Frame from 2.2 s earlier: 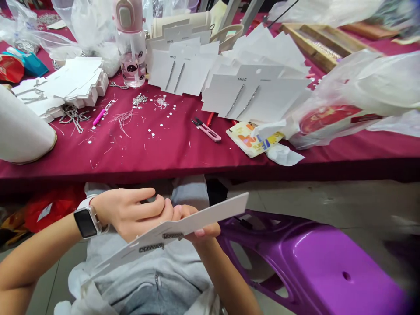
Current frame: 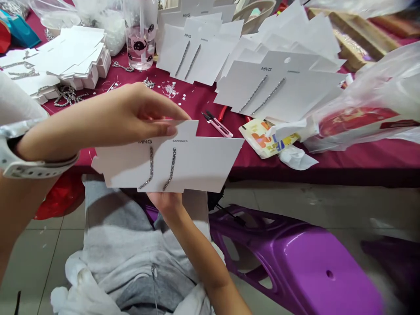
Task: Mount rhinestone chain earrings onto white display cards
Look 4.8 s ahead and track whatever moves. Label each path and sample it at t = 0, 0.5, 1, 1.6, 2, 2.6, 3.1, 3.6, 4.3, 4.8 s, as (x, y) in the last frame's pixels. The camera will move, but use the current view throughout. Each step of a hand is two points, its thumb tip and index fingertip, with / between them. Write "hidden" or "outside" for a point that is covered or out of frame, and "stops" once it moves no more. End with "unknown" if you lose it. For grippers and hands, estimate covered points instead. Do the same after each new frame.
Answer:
white display card with rhinestone earrings: (164, 161) (174, 153) (224, 137) (170, 125) stops
left hand: (178, 131)/(187, 129) (195, 121)/(199, 118) (225, 74)/(218, 69) (160, 139)/(161, 126) (169, 129)/(162, 130) (167, 128)/(164, 131) stops

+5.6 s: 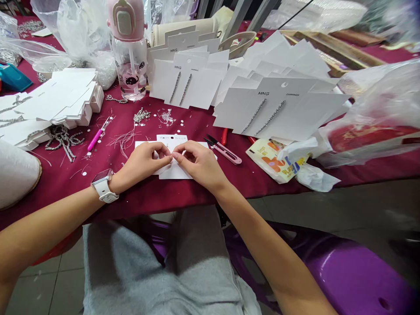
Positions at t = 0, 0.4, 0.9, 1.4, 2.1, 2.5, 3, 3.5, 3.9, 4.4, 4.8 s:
right hand: (172, 154)/(172, 158) (172, 154)/(172, 158) (174, 153)/(173, 156) (175, 158)/(172, 148) (171, 161)/(168, 158) stops

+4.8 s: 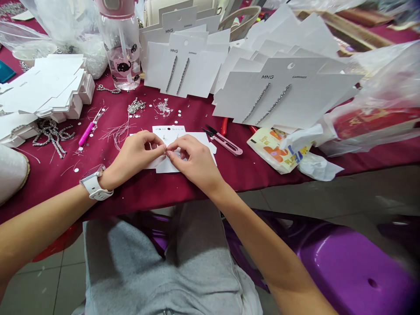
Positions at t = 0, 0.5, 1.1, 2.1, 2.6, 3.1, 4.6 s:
left hand: (165, 148)/(164, 151) (165, 148)/(165, 153) (164, 147)/(163, 154) (159, 149)/(158, 155) (157, 152)/(154, 158) (164, 154)/(161, 155) (159, 154)/(157, 160)
right hand: (167, 153)/(166, 154) (168, 153)/(167, 151) (169, 150)/(166, 153) (175, 154)/(172, 159) (184, 160)/(180, 164) (172, 161)/(172, 162) (181, 161)/(169, 158)

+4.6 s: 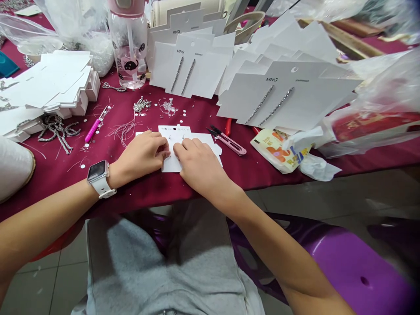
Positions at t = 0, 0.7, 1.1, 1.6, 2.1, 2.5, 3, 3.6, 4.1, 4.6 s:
left hand: (166, 152)/(163, 158) (163, 151)/(162, 156) (163, 152)/(162, 156) (163, 152)/(163, 156) (164, 154)/(163, 158) (164, 155)/(162, 158) (164, 154)/(163, 157) (161, 154)/(161, 158) (171, 152)/(171, 152) (172, 151)/(170, 152)
right hand: (187, 159)/(175, 156) (174, 162)/(178, 156) (172, 161)/(175, 158) (182, 155)/(176, 155) (183, 156)/(178, 157) (189, 151)/(180, 149) (185, 157)/(181, 159) (180, 158)/(179, 157) (180, 150)/(178, 153) (183, 140)/(177, 141)

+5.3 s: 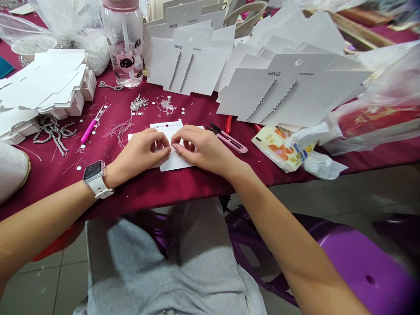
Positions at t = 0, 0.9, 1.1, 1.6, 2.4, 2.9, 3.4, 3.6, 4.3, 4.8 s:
left hand: (168, 150)/(166, 151) (167, 149)/(163, 153) (167, 149)/(162, 153) (167, 150)/(164, 154) (161, 148)/(167, 151) (164, 148)/(165, 152) (165, 147)/(162, 154) (160, 150)/(157, 157) (163, 158)/(155, 164) (158, 156)/(148, 161)
right hand: (175, 146)/(171, 148) (172, 151)/(168, 142) (171, 151)/(168, 148) (172, 151)/(167, 153) (169, 153)/(167, 154) (167, 151)/(167, 151) (175, 151)/(173, 154) (181, 154)/(177, 158) (173, 159)/(172, 163) (179, 166)/(184, 173)

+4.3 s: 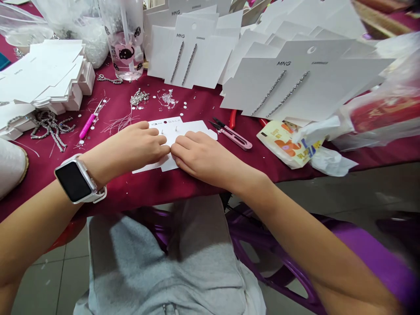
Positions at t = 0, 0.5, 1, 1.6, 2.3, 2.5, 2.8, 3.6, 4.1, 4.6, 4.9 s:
pink thread snips with black blades: (233, 134) (233, 134) (233, 134) (226, 131) (240, 131) (232, 134) (216, 140) (185, 147) (185, 147) (195, 147) (192, 155)
left hand: (162, 153)/(154, 160) (158, 151)/(148, 157) (160, 150)/(152, 156) (161, 148)/(152, 155) (164, 144)/(163, 148) (164, 144)/(163, 148) (165, 143)/(163, 147) (165, 144)/(163, 147) (164, 143)/(163, 147) (153, 127)/(145, 137) (153, 152)/(158, 152)
right hand: (173, 155)/(172, 159) (179, 162)/(184, 169) (182, 170)/(188, 175) (211, 137)/(218, 130) (228, 134)/(232, 124) unknown

